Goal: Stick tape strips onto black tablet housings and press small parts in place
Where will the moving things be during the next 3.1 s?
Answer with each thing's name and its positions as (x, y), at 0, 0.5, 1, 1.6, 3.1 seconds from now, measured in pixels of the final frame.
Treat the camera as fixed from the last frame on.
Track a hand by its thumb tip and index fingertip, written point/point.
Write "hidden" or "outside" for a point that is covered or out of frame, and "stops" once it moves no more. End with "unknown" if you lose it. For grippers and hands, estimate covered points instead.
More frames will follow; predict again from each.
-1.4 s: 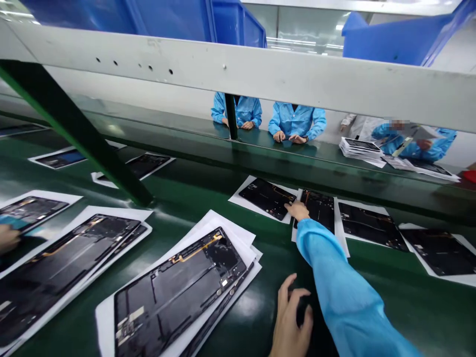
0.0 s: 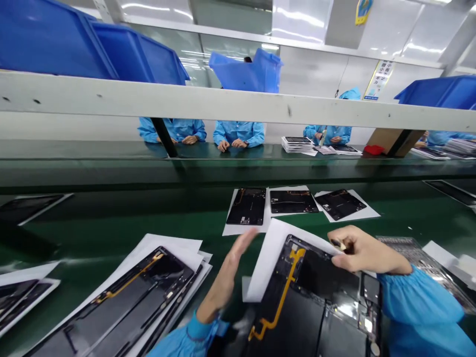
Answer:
black tweezers with cream band: (342, 245) (321, 226) (309, 297) (321, 274) (295, 274)
black tablet housing on white sheet: (312, 317) (269, 336) (264, 330) (257, 330) (257, 330)
left hand: (231, 253)/(253, 239) (245, 306)/(244, 293) (237, 308)/(224, 295) (234, 309)/(225, 286) (269, 281)/(270, 283)
right hand: (330, 258)/(351, 254) (313, 231)/(318, 243) (308, 287)/(305, 313) (311, 277)/(309, 289) (281, 279)/(282, 279)

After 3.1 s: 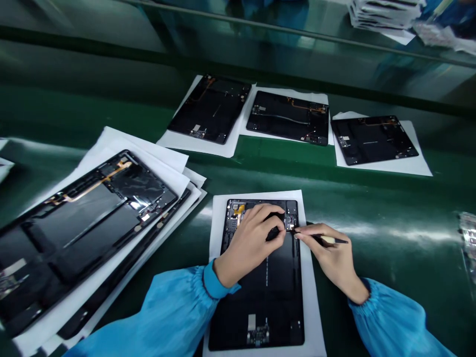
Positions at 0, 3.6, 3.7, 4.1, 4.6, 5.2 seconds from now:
black tweezers with cream band: (321, 237) hidden hidden (328, 187) (338, 265) (340, 267)
black tablet housing on white sheet: (210, 109) hidden outside (268, 297) stops

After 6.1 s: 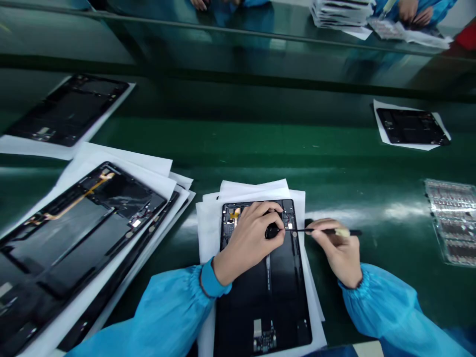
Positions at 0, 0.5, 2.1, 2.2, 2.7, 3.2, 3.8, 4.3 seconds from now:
black tweezers with cream band: (329, 231) (269, 231) (395, 249) (384, 248) (308, 314) (309, 314) (309, 315) (294, 345)
left hand: (279, 230)/(283, 231) (244, 285)/(249, 284) outside outside (276, 232)/(272, 231) (276, 230)/(273, 231) (275, 230)/(272, 231) (276, 231)/(277, 214)
right hand: (319, 228)/(315, 235) (268, 233)/(267, 233) (390, 242)/(381, 231) (386, 245)/(376, 230) (307, 296)/(288, 285) (305, 293)/(289, 282) (303, 293)/(291, 281) (286, 320)/(276, 293)

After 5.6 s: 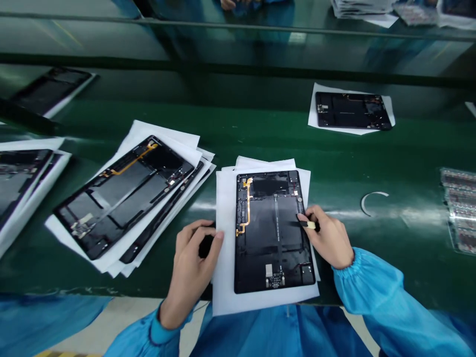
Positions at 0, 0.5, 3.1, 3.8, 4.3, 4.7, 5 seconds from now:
black tweezers with cream band: (309, 225) (338, 212) (339, 202) (322, 190) (321, 189) (317, 190) (317, 191)
black tablet housing on white sheet: (272, 230) (275, 223) (192, 94) stops
left hand: (220, 234)/(216, 236) (207, 210)/(210, 214) (273, 216)/(283, 208) (283, 189)/(284, 192) (282, 192)/(284, 195) stops
right hand: (301, 217)/(304, 218) (319, 199)/(311, 206) (342, 187)/(324, 206) (304, 191)/(305, 193) (305, 191)/(306, 191) (300, 192)/(301, 193) (299, 192)/(299, 192)

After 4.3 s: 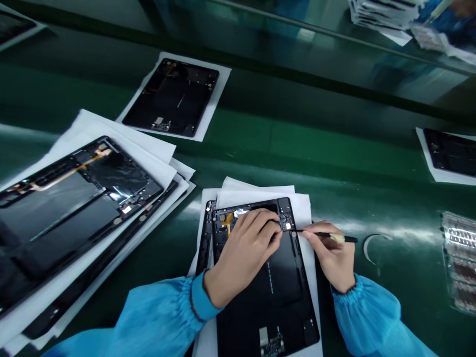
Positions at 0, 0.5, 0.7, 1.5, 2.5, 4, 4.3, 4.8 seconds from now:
black tweezers with cream band: (326, 235) (321, 236) (320, 236) (347, 232) outside outside outside (312, 276)
curled white tape backing strip: hidden hidden hidden hidden (271, 330) (277, 328) (284, 321) (285, 288)
left hand: (277, 231)/(279, 233) (278, 230)/(279, 235) (277, 230)/(278, 235) (274, 237)/(277, 228) outside outside outside/(296, 354) unknown
right hand: (305, 232)/(306, 234) (300, 234)/(301, 237) (298, 233)/(299, 235) (340, 222)/(317, 231) outside outside/(288, 354) outside/(292, 345) (323, 264)/(309, 260)

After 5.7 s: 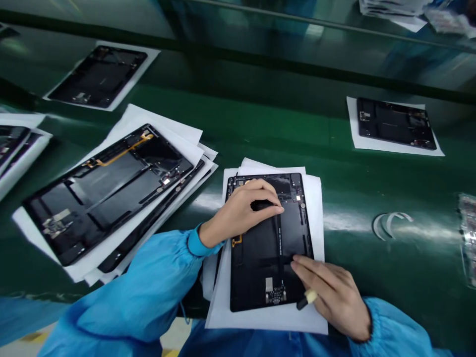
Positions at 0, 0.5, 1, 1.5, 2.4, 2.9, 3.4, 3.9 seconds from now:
black tweezers with cream band: (309, 297) (301, 306) (297, 303) (294, 301) (293, 303) (293, 302) (288, 302) (309, 233)
left hand: (281, 209)/(281, 209) (281, 206)/(279, 205) (280, 206)/(278, 206) (279, 206)/(277, 207) (280, 205)/(279, 207) (279, 205)/(279, 207) (280, 205)/(281, 199) (224, 235)/(221, 236)
right hand: (318, 278)/(294, 265) (294, 291)/(283, 273) (294, 288)/(283, 269) (291, 284)/(280, 266) (289, 284)/(279, 270) (289, 285)/(279, 270) (286, 279)/(278, 262) (308, 221)/(294, 218)

